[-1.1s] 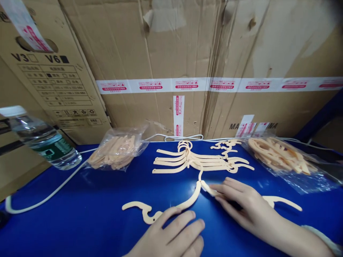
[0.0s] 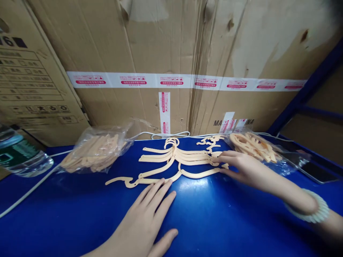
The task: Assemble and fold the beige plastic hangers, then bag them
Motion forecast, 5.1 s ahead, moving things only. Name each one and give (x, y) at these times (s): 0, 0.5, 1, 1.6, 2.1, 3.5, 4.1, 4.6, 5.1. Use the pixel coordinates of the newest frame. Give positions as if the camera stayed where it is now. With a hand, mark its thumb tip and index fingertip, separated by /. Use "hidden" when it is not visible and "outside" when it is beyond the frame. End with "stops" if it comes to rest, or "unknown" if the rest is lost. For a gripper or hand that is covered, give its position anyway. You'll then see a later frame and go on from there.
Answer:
beige plastic hanger: (174, 158) (174, 158) (174, 158) (174, 158) (174, 158) (174, 158) (176, 157) (197, 158) (201, 174)
beige hanger end piece: hidden hidden hidden hidden hidden (162, 198) (136, 186) (129, 185) (129, 185)
left hand: (171, 226)/(178, 194) (170, 224)/(177, 195) (169, 232)/(178, 195) (174, 226)/(176, 195) (175, 224)/(182, 217) (172, 200)/(170, 205) (147, 186)/(142, 195) (146, 190)/(141, 191) (144, 190)/(142, 194)
right hand: (221, 168)/(211, 163) (228, 171)/(226, 169) (227, 172)/(226, 169) (227, 171)/(226, 169) (212, 143)/(208, 143) (176, 202)/(177, 198) (195, 163)/(196, 165) (218, 174)/(211, 169) (223, 180)/(214, 176)

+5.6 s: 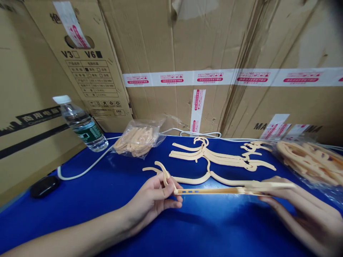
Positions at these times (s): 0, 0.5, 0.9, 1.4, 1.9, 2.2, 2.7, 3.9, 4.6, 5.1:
beige plastic hanger: (240, 190) (231, 195) (227, 184) (236, 160) (212, 179) stops
beige hanger end piece: (166, 176) (162, 175) (157, 176) (167, 164) (155, 180) (154, 180) (155, 177) stops
left hand: (180, 182)/(177, 189) (177, 185)/(168, 188) (177, 181)/(166, 184) (189, 213)/(185, 214) (192, 237)/(196, 215) (187, 236)/(195, 205) (187, 231)/(196, 194) (186, 232)/(202, 210) (186, 231)/(201, 215) (187, 228)/(201, 215)
right hand: (269, 202)/(261, 193) (262, 209)/(254, 201) (259, 212)/(250, 199) (259, 191)/(253, 183) (246, 197)/(241, 197) (246, 191)/(239, 192) (262, 189)/(252, 182) (281, 172)/(269, 159) (298, 171)/(282, 167) (256, 213)/(239, 207)

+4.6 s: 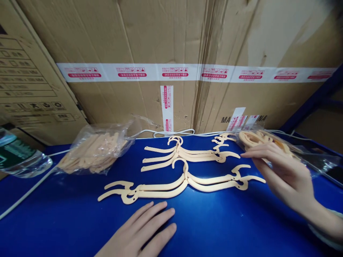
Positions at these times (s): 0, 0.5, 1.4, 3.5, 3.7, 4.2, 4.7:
beige plastic hanger: (177, 156) (177, 156) (177, 156) (177, 156) (177, 156) (177, 156) (185, 146)
beige hanger end piece: hidden hidden hidden (203, 140) (186, 178) (146, 189) (130, 196)
left hand: (161, 254)/(176, 229) (161, 250)/(176, 229) (161, 244)/(176, 229) (195, 245)/(200, 219) (188, 199)/(190, 195) (157, 190)/(152, 200) (147, 201)/(139, 196)
right hand: (255, 161)/(243, 159) (226, 210)/(212, 208) (225, 223)/(207, 220) (208, 148)/(205, 147) (198, 199)/(194, 202) (200, 162)/(198, 161) (212, 161)/(211, 158)

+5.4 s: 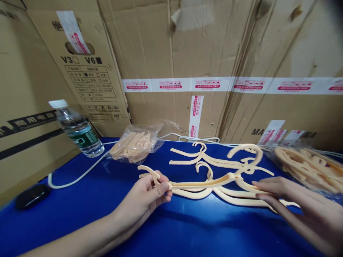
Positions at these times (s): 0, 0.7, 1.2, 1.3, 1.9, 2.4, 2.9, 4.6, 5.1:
beige plastic hanger: (235, 176) (240, 193) (233, 209) (231, 211) (232, 163) (214, 199) (214, 192) (213, 188) (213, 188)
beige hanger end piece: (156, 177) (159, 182) (156, 183) (154, 183) (155, 179) (144, 207) (151, 192) (155, 183) (155, 183)
left hand: (173, 183)/(167, 187) (175, 189)/(175, 193) (174, 190)/(166, 194) (173, 190)/(164, 193) (188, 217)/(184, 220) (192, 245)/(201, 235) (186, 246)/(192, 210) unknown
right hand: (265, 200)/(260, 192) (271, 202)/(263, 195) (267, 216)/(255, 203) (264, 219)/(253, 206) (262, 200)/(256, 187) (252, 217)/(254, 225) (252, 201)/(252, 208) unknown

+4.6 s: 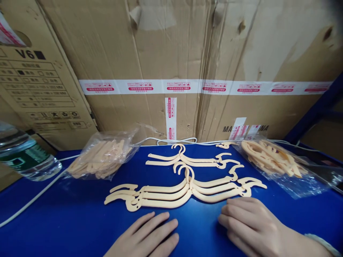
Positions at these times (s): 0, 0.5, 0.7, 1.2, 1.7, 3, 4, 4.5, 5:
beige plastic hanger: (180, 158) (180, 158) (180, 158) (180, 158) (180, 158) (180, 159) (209, 193) (213, 196) (206, 211)
beige hanger end piece: (222, 146) (222, 146) (222, 146) (221, 145) (219, 143) (142, 196) (123, 199) (123, 202) (118, 204)

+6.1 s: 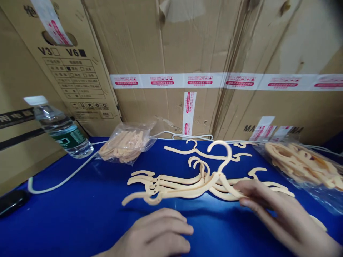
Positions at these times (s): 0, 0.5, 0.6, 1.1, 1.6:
beige plastic hanger: (219, 175) (207, 193) (207, 192) (207, 188) (207, 183)
beige hanger end piece: (146, 196) (146, 192) (146, 191) (146, 187) (149, 180)
left hand: (182, 250)/(193, 247) (181, 239)/(188, 231) (179, 237)/(189, 231) (180, 237)/(191, 225) (179, 229)/(189, 217)
right hand: (242, 201)/(234, 192) (236, 210)/(236, 217) (236, 207)/(236, 214) (240, 198)/(235, 203) (246, 196)/(233, 196)

